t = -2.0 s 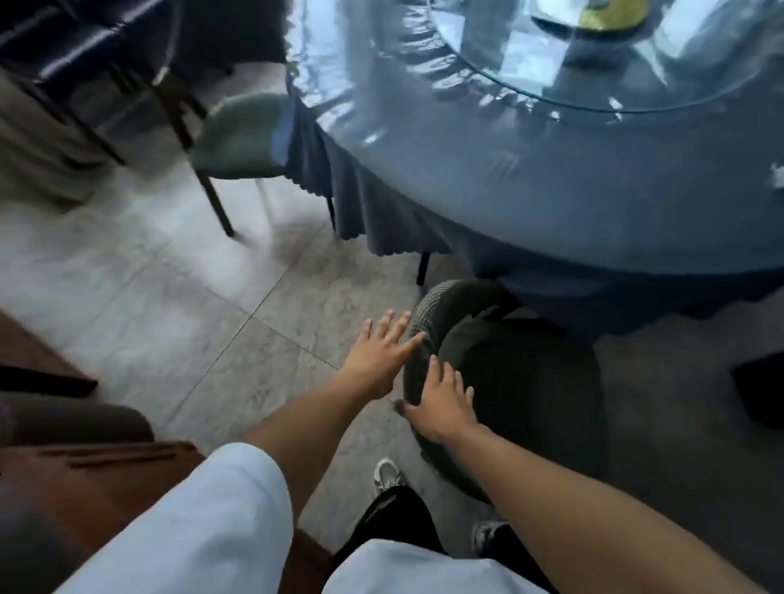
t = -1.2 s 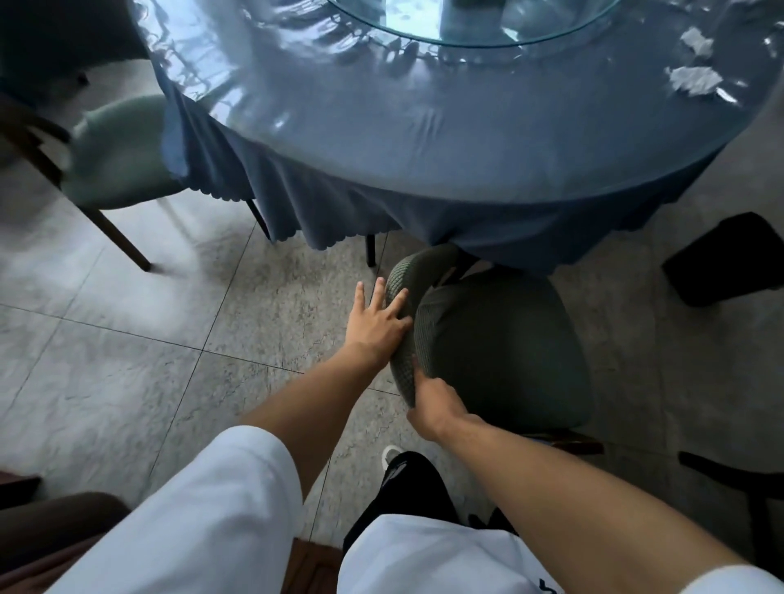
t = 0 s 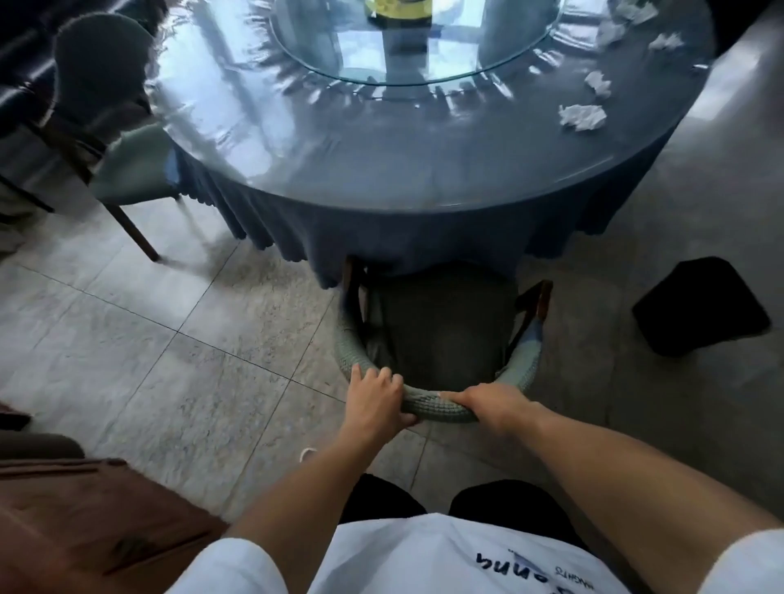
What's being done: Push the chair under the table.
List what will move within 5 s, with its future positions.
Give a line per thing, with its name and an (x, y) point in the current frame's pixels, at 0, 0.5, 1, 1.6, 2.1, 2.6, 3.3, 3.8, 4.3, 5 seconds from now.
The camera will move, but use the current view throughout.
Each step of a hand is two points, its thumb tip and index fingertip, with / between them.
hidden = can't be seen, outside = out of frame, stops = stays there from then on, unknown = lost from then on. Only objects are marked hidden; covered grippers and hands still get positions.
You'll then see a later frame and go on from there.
green upholstered wooden armchair: (439, 337) (497, 340) (493, 337) (479, 295) (469, 248) (463, 206) (452, 175) (436, 172) (436, 172) hidden
left hand: (418, 417)/(394, 387) (502, 406)/(462, 404) (491, 377)/(461, 391) (465, 348)/(454, 354) (448, 287)/(438, 282) (438, 243)/(430, 216) (428, 204)/(419, 179) (421, 196)/(400, 180) (279, 201)/(250, 191) (83, 167)/(48, 164)
right hand: (473, 411)/(432, 391) (547, 413)/(521, 384) (513, 380)/(521, 386) (512, 354)/(511, 351) (492, 295)/(492, 285) (486, 241)/(476, 218) (469, 205)/(469, 180) (454, 201)/(462, 182) (316, 190)/(327, 166) (112, 151)/(122, 131)

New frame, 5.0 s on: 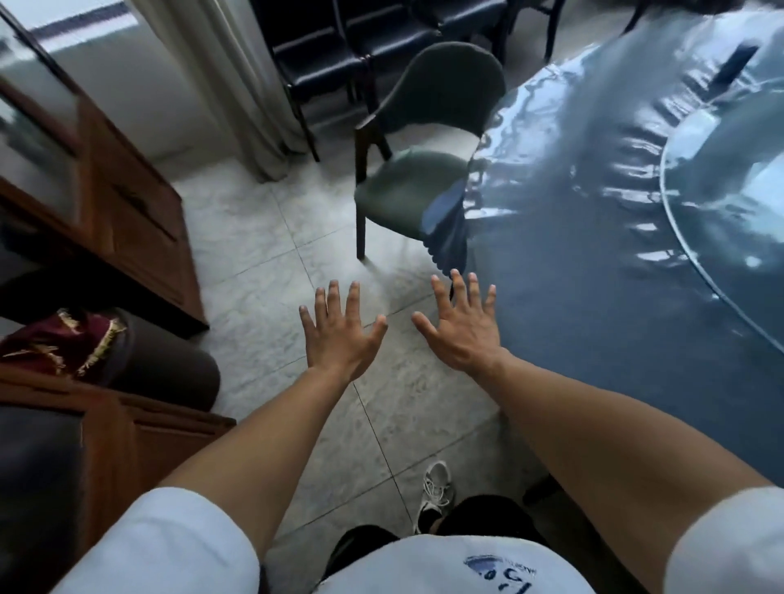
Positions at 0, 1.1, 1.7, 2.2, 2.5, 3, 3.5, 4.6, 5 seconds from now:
left hand: (380, 314)/(351, 281) (243, 122)/(231, 112) (264, 60)/(256, 53) (298, 21)/(301, 15) (336, 10)/(346, 5) (418, 4)/(435, 1) (466, 38)/(477, 47) (468, 50)/(472, 63) (446, 43)/(449, 55)
right hand: (417, 311)/(438, 275) (268, 112)/(292, 102) (288, 54)/(310, 53) (323, 21)/(346, 22) (360, 15)/(384, 17) (432, 19)/(455, 26) (453, 44)/(465, 62) (442, 50)/(447, 61) (416, 49)/(421, 55)

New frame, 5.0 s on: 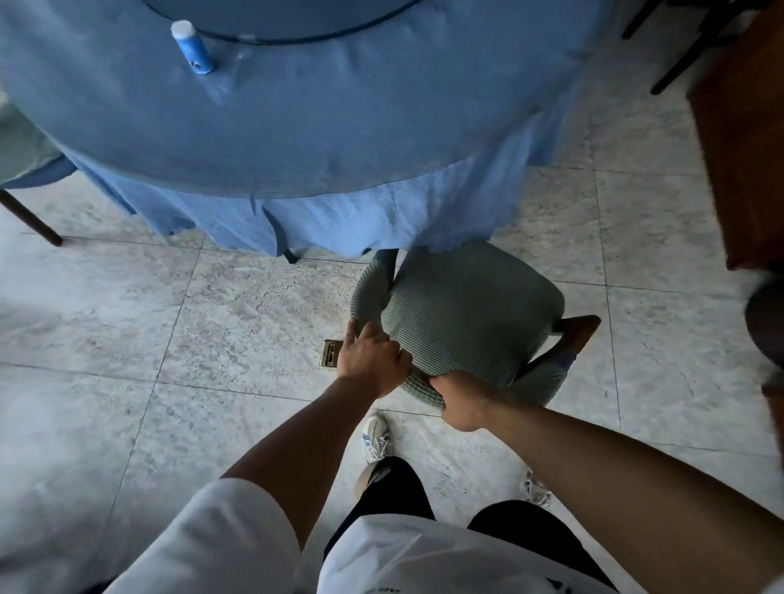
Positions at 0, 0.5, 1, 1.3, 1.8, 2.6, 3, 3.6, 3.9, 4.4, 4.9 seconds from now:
green upholstered wooden armchair: (468, 318) (488, 331) (493, 329) (493, 324) (466, 262) (445, 215) (441, 210) (441, 201) (441, 201) (428, 201) (428, 201)
left hand: (405, 349)/(392, 360) (543, 407)/(520, 424) (559, 378)/(526, 383) (542, 368)/(510, 348) (494, 283)/(467, 266) (444, 193)/(420, 171) (427, 169)/(406, 147) (424, 153)/(403, 137) (425, 154)/(405, 143) (423, 155)/(401, 145) (410, 204)/(371, 206)
right hand: (446, 406)/(438, 396) (601, 411)/(563, 414) (597, 368)/(591, 367) (585, 352)/(568, 330) (537, 272)/(521, 251) (487, 183)/(474, 153) (471, 158)/(460, 131) (465, 144)/(454, 126) (465, 144)/(454, 130) (462, 148)/(454, 132) (447, 168)/(435, 144)

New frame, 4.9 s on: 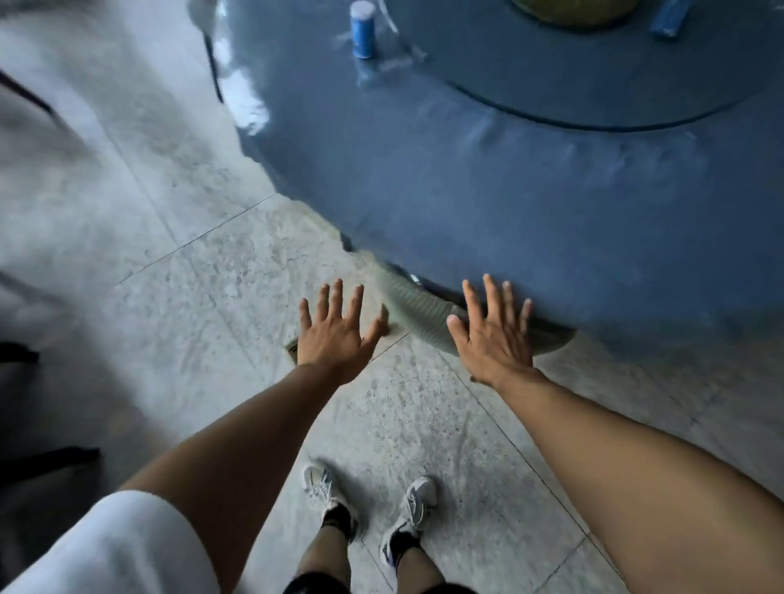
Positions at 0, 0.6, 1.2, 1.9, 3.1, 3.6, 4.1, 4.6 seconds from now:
left hand: (372, 319)/(349, 286) (99, 368)/(73, 347) (28, 245)/(4, 241) outside outside outside outside outside
right hand: (448, 316)/(465, 282) (191, 339)/(213, 282) (122, 228)/(146, 190) (47, 48)/(73, 26) outside outside outside outside

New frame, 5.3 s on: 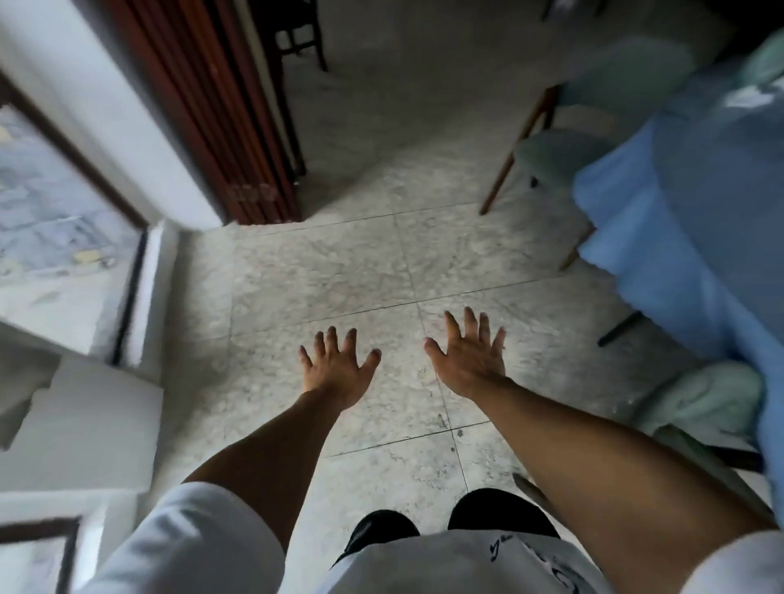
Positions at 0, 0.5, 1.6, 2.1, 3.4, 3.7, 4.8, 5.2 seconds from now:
green upholstered wooden armchair: (704, 435) (704, 435) (704, 435) (781, 466) (635, 530) (674, 556) outside outside
left hand: (376, 349)/(350, 327) (507, 258)/(487, 238) (737, 369)/(762, 387) (724, 392)/(706, 395) (523, 472)/(550, 469) (557, 511)/(575, 495) outside outside
right hand: (429, 338)/(450, 310) (550, 269)/(574, 261) (727, 370)/(736, 409) (670, 381)/(697, 401) (520, 519)/(547, 502) (562, 562)/(585, 539) outside outside

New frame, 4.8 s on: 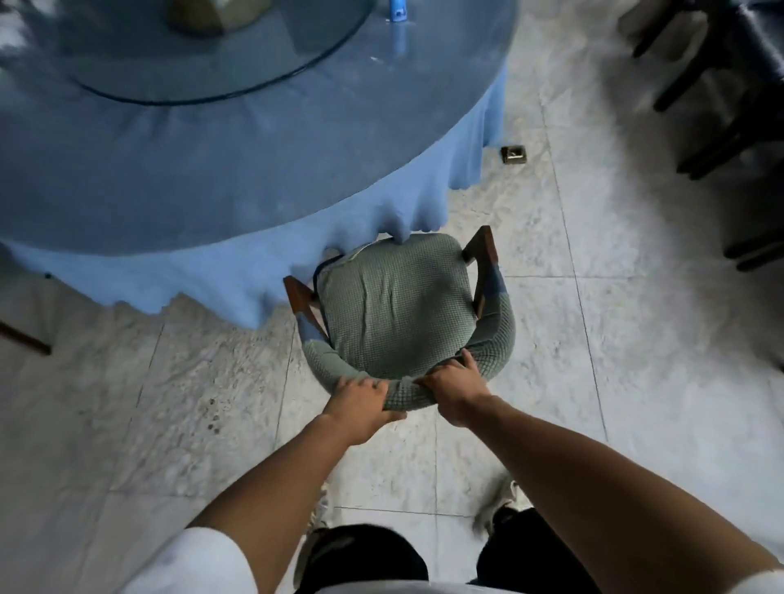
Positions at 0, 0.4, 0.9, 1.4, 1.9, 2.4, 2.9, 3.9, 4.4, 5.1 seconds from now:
green upholstered wooden armchair: (402, 318) (452, 320) (464, 319) (461, 315) (438, 281) (416, 246) (399, 227) (379, 198) (371, 200) (367, 201)
left hand: (406, 411)/(381, 386) (488, 408)/(451, 389) (486, 362)/(464, 378) (481, 362)/(460, 359) (448, 320)/(425, 311) (424, 275)/(398, 267) (403, 238)/(380, 224) (364, 188)/(346, 171) (350, 186)/(337, 175) (347, 179)/(338, 179)
right hand: (436, 395)/(413, 380) (512, 388)/(480, 375) (511, 359)/(509, 360) (508, 349)/(514, 348) (476, 306)/(468, 292) (446, 262)/(443, 253) (420, 229)/(409, 212) (382, 178)/(375, 163) (370, 178)/(365, 165) (365, 175)/(367, 167)

